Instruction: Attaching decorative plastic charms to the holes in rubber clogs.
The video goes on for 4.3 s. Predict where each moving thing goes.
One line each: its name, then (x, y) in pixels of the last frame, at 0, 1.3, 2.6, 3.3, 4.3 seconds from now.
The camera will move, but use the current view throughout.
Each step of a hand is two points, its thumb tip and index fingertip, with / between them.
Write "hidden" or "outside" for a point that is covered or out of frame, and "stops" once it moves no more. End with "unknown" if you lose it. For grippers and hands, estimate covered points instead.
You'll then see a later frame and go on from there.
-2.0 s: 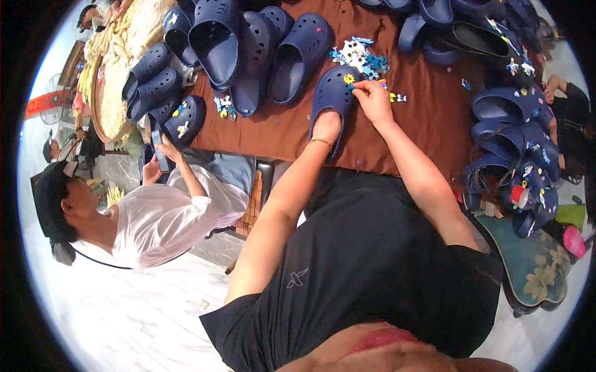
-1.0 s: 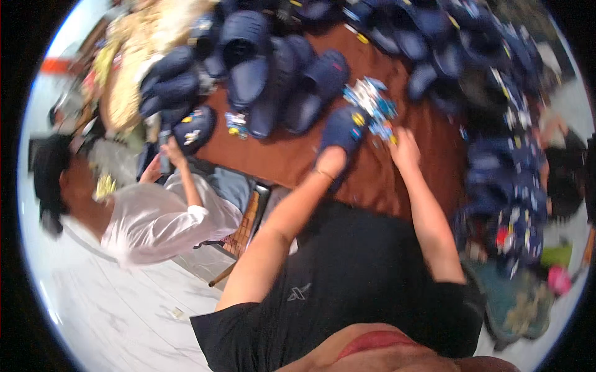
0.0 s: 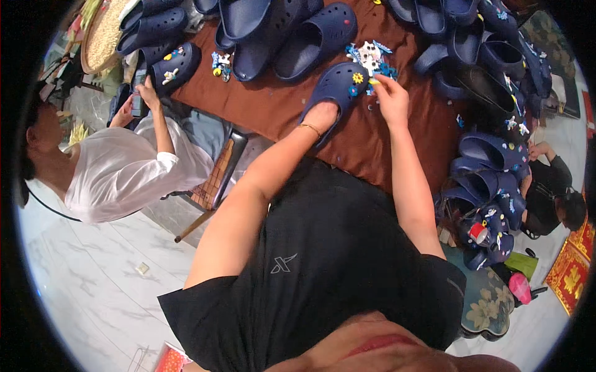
round yellow charm: (373, 81) (339, 72) hidden (340, 69) (339, 68)
right hand: (375, 85)/(375, 78) (341, 72)/(339, 67) (341, 67)/(339, 64) (345, 58)/(349, 56) (395, 110)/(401, 108)

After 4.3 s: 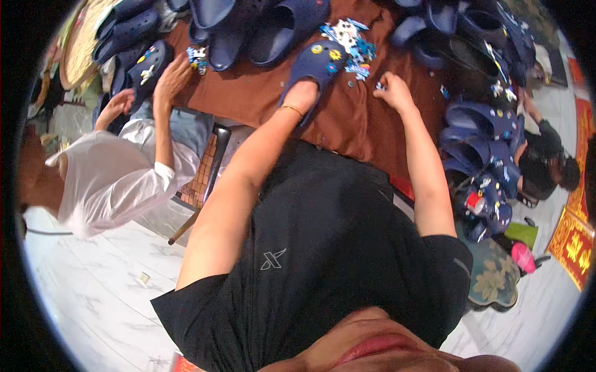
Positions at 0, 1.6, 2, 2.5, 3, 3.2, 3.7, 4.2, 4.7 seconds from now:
navy rubber clog: (315, 70) (304, 82) (309, 77) (315, 73) stops
small blue-white lettering charm: (380, 86) hidden (304, 66) stops
small white and orange charm: hidden hidden hidden hidden (369, 68) (368, 68) (372, 67) (381, 66) (344, 56)
right hand: (379, 86)/(384, 83) (305, 69)/(306, 61) (325, 48)/(327, 46) (374, 67)/(375, 65) (368, 68)/(370, 68) (372, 66)/(374, 67) (378, 65)/(377, 66) (385, 63)/(381, 61) (347, 52)/(346, 51)

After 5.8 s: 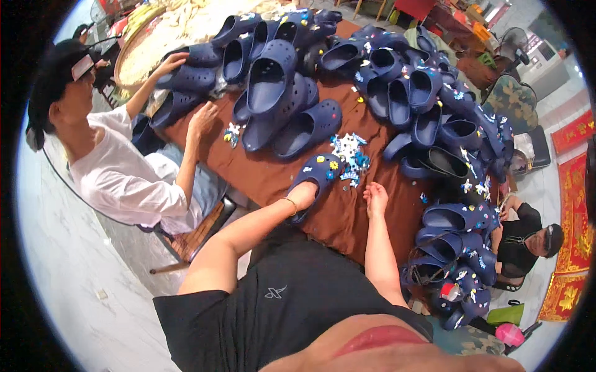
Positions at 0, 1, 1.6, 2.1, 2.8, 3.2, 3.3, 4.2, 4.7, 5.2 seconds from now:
navy rubber clog: (315, 179) (336, 157) (321, 94) stops
black rubber clog: (448, 164) (448, 164) (448, 164) (448, 164) (450, 166) (453, 178) (445, 177) (346, 168) (313, 170) (315, 170)
small round blue charm: (331, 175) (362, 158) hidden hidden hidden hidden hidden hidden hidden hidden
round yellow charm: (320, 159) (363, 139) hidden hidden hidden hidden hidden hidden hidden hidden
small blue-white lettering charm: (307, 169) (342, 139) hidden hidden hidden hidden hidden hidden hidden hidden
blue-white ALICE charm: hidden hidden hidden hidden hidden (472, 178) (465, 176) (337, 144) (312, 146) (307, 157)
round yellow charm: hidden hidden hidden hidden hidden (461, 179) (450, 182) (336, 158) (310, 159) (301, 169)
white cartoon figure charm: hidden hidden hidden hidden hidden (479, 196) (478, 191) (359, 131) (332, 138) (327, 151)
white and blue figure charm: hidden hidden hidden hidden hidden hidden hidden (367, 162) (346, 169) (326, 175)
left hand: (312, 193)/(312, 193) (330, 174)/(338, 162) (333, 132)/(339, 113) (299, 191)/(305, 179) (305, 224)/(309, 215) (309, 222)/(312, 213) (315, 223)/(320, 214) (328, 186)/(319, 159) (299, 183)/(295, 160) (308, 194)/(312, 186)
right hand: (372, 184)/(372, 181) (371, 185)/(369, 182) (368, 185)/(366, 183) (368, 182)/(366, 182) (438, 162)/(433, 171) (432, 178)/(433, 177) (421, 186)/(424, 183) (347, 209)/(350, 194) (306, 218)/(301, 225) (330, 197)/(335, 182)

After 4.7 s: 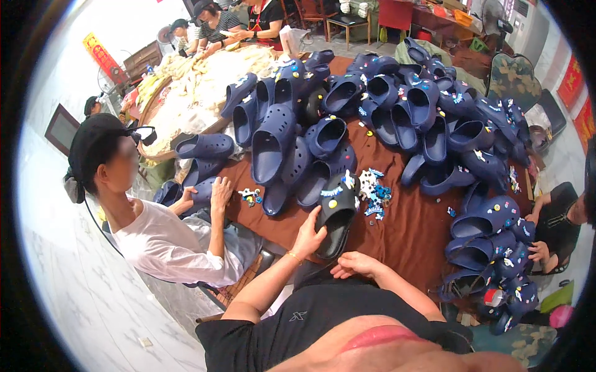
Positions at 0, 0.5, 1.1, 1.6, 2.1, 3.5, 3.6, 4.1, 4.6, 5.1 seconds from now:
black rubber clog: (335, 214) (338, 213) (336, 223) (344, 221) (338, 229) (343, 222) (344, 220) (342, 227) stops
blue-white ALICE charm: (332, 191) (330, 202) (326, 214) (341, 206) (337, 208) (342, 205) (343, 204) hidden hidden hidden
round yellow charm: (332, 204) (327, 214) (322, 226) (337, 217) (334, 217) (339, 215) stops
white cartoon figure charm: (348, 179) (347, 192) (343, 202) (359, 198) hidden hidden hidden hidden hidden hidden
white and blue figure charm: (367, 205) (351, 215) (346, 226) (360, 222) hidden hidden hidden hidden hidden hidden
left hand: (326, 228)/(319, 207) (338, 236)/(340, 228) (339, 241)/(335, 239) (350, 232)/(350, 230) (348, 230)/(350, 223) (352, 224)/(355, 214) (352, 225)/(355, 215) (357, 228)/(359, 220) stops
right hand: (339, 259)/(336, 265) (360, 234)/(362, 219) (363, 205)/(357, 194) (360, 190)/(362, 182) (343, 199)/(345, 198) (350, 202)/(354, 206) (349, 201)/(354, 205) (335, 208)/(340, 206) stops

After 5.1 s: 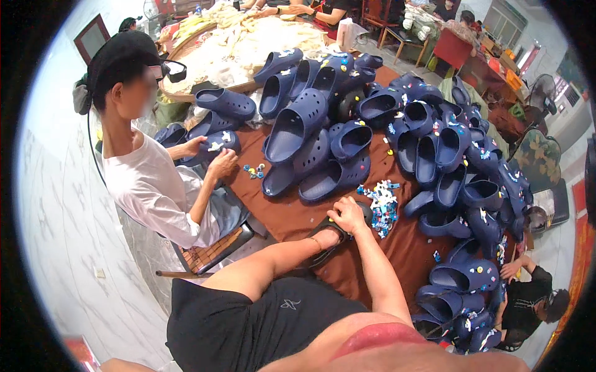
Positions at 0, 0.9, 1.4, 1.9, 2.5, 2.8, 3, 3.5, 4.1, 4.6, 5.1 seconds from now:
black rubber clog: (332, 231) (336, 231) (337, 232) (339, 225) (343, 226) (343, 222) hidden hidden hidden hidden hidden
white and blue figure charm: hidden hidden hidden (353, 232) (352, 234) (350, 239) (370, 246) (390, 217) hidden hidden hidden
left hand: (344, 237)/(349, 229) (341, 239)/(346, 232) (341, 242)/(347, 231) (339, 239)/(343, 230) (342, 239)/(346, 230) (337, 237)/(334, 237) unknown
right hand: (330, 214)/(337, 213) (329, 218)/(333, 217) (326, 217)/(335, 217) (368, 196)/(371, 205) (351, 240)/(353, 226) (349, 239)/(354, 238) (366, 240)/(372, 242) (387, 219)/(393, 214) (371, 220)/(372, 219) (360, 219)/(363, 218) (360, 219)/(364, 220)

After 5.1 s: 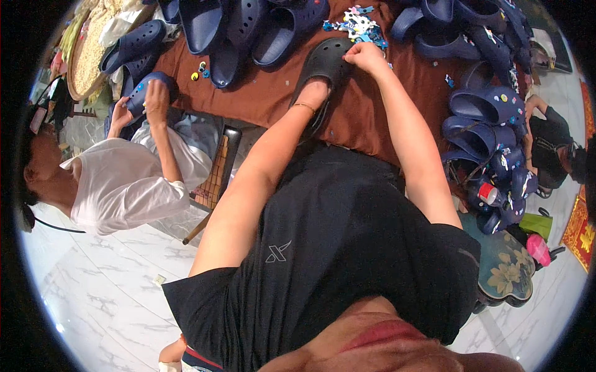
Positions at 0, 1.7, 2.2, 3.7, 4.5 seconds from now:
right hand: (343, 58)/(349, 58) (340, 46)/(343, 41) (339, 49)/(349, 38) (351, 43)/(343, 36) (350, 39)/(349, 34)

